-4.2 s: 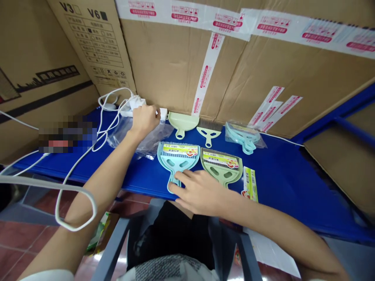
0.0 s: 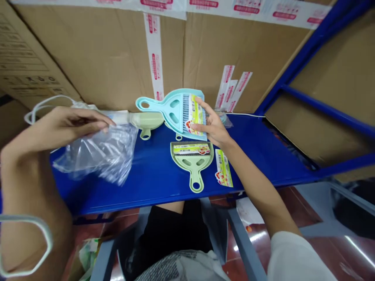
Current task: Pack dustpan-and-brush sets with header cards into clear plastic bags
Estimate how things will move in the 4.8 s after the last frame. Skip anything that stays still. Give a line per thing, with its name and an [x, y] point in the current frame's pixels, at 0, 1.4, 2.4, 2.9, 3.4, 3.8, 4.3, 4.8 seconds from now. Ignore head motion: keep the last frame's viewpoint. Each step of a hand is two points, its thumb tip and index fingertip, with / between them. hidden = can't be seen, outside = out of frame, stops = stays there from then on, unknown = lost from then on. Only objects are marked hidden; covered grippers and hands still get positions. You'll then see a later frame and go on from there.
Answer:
light blue dustpan-and-brush set with header card: [179, 112] [160, 158] [171, 124] [169, 126] [170, 127] [170, 127] [169, 128] [169, 133]
clear plastic bag: hidden [128, 179] [149, 118] [148, 121] [140, 123] [148, 123] [152, 134] [155, 134]
right hand: [190, 129]/[195, 96] [174, 164]/[165, 136] [175, 140]/[190, 106] [174, 142]/[188, 106] [176, 143]/[183, 105] [175, 141]/[186, 104] [174, 142]/[184, 107] [174, 145]/[180, 111]

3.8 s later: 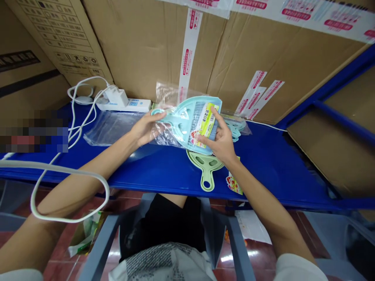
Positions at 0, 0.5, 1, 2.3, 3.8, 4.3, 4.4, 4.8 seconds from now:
light blue dustpan-and-brush set with header card: [192, 123] [191, 124] [188, 130] [189, 123] [190, 122] [189, 117] [190, 118] [198, 111]
clear plastic bag: [172, 116] [173, 127] [175, 127] [197, 123] [197, 122] [197, 118] [198, 119] [207, 113]
left hand: [170, 114]/[171, 110] [175, 119]/[178, 116] [171, 111]/[180, 113] [164, 103]/[169, 117] [163, 100]/[178, 106] [165, 102]/[176, 106] [171, 109]/[178, 110] [175, 124]/[178, 118]
right hand: [196, 137]/[211, 104] [195, 138]/[209, 107] [194, 142]/[203, 110] [211, 123]/[210, 116] [211, 122]/[212, 118] [204, 134]/[201, 117] [204, 134]/[202, 117] [207, 128]/[211, 109]

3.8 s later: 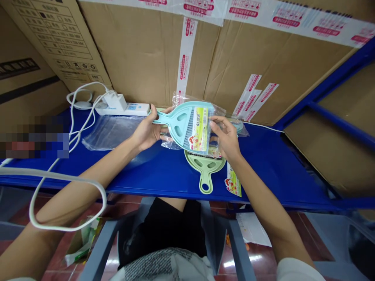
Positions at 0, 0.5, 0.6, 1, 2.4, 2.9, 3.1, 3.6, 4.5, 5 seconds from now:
light blue dustpan-and-brush set with header card: [187, 125] [187, 120] [187, 121] [195, 114] [187, 122] [192, 126] [193, 122] [194, 128] [198, 127] [216, 126]
clear plastic bag: [195, 125] [195, 120] [196, 121] [204, 116] [195, 121] [199, 125] [201, 123] [202, 129] [208, 127] [222, 125]
left hand: [160, 104]/[176, 110] [163, 105]/[174, 109] [169, 113]/[176, 113] [173, 127]/[176, 121] [164, 116]/[162, 115] [171, 121]/[166, 119] [171, 118]/[168, 119] [173, 119]/[169, 122] [172, 125]/[174, 123] [173, 121]/[174, 121]
right hand: [208, 124]/[209, 120] [201, 136]/[198, 120] [201, 136]/[199, 119] [204, 130]/[208, 111] [201, 132]/[206, 110] [213, 120]/[206, 122] [216, 120]/[212, 122] [210, 122]/[216, 116] [215, 123]/[218, 120] unknown

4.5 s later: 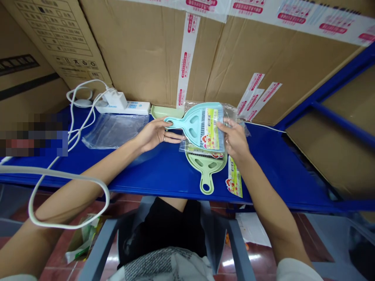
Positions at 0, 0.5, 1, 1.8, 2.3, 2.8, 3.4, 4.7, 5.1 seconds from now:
light blue dustpan-and-brush set with header card: [199, 126] [217, 126] [230, 125] [228, 124] [229, 124] [227, 120] stops
light green dustpan-and-brush set with header card: [206, 162] [206, 162] [206, 162] [206, 162] [206, 162] [206, 162] [206, 162] [202, 163] [195, 157]
clear plastic bag: [209, 127] [223, 125] [233, 124] [229, 123] stops
left hand: [173, 125]/[175, 123] [174, 120]/[175, 121] [174, 123]/[175, 123] [177, 127]/[176, 128] [178, 128]/[177, 128] [179, 130]/[177, 130] [178, 131]/[178, 130] [178, 133]/[178, 132] [179, 134]/[179, 132]

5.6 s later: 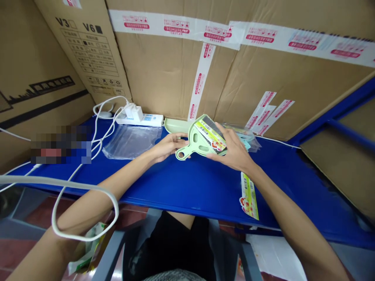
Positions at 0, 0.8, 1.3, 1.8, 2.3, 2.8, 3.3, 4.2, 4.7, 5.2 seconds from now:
light green dustpan-and-brush set with header card: [205, 138] [210, 151] [208, 148] [216, 140] [219, 139] [222, 154] [219, 163] [203, 151] [207, 147] [207, 148]
clear plastic bag: hidden hidden hidden hidden [141, 130] [172, 192] [173, 195] [173, 153] [190, 142] [190, 140]
right hand: [208, 153]/[217, 122] [217, 153]/[213, 137] [217, 152]/[218, 137] [225, 146]/[228, 129] [227, 144]/[230, 128] [232, 159]/[225, 137] [228, 166]/[217, 147] [215, 159]/[212, 141] [218, 154]/[219, 135] [217, 156]/[218, 133]

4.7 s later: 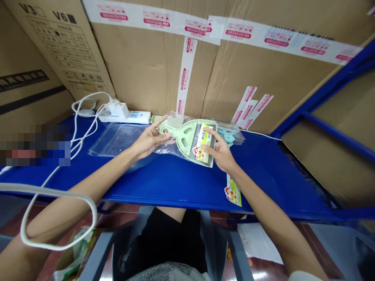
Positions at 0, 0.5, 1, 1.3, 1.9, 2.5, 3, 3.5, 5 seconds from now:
clear plastic bag: [176, 136] [175, 134] [178, 133] [178, 131] [179, 134] [184, 140] [189, 143] [194, 143] [199, 146]
left hand: [172, 135]/[170, 116] [171, 139]/[170, 115] [171, 139]/[172, 130] [172, 140]/[174, 129] [167, 127]/[170, 128] [167, 129]/[173, 130] [167, 130]/[173, 132] [162, 126]/[170, 129] [167, 128]/[172, 129]
right hand: [202, 146]/[204, 128] [201, 148]/[203, 126] [202, 145]/[208, 121] [203, 143]/[208, 122] [201, 146]/[205, 123] [210, 137]/[217, 120] [210, 135]/[205, 133] [212, 138]/[218, 127] [221, 130]/[220, 123]

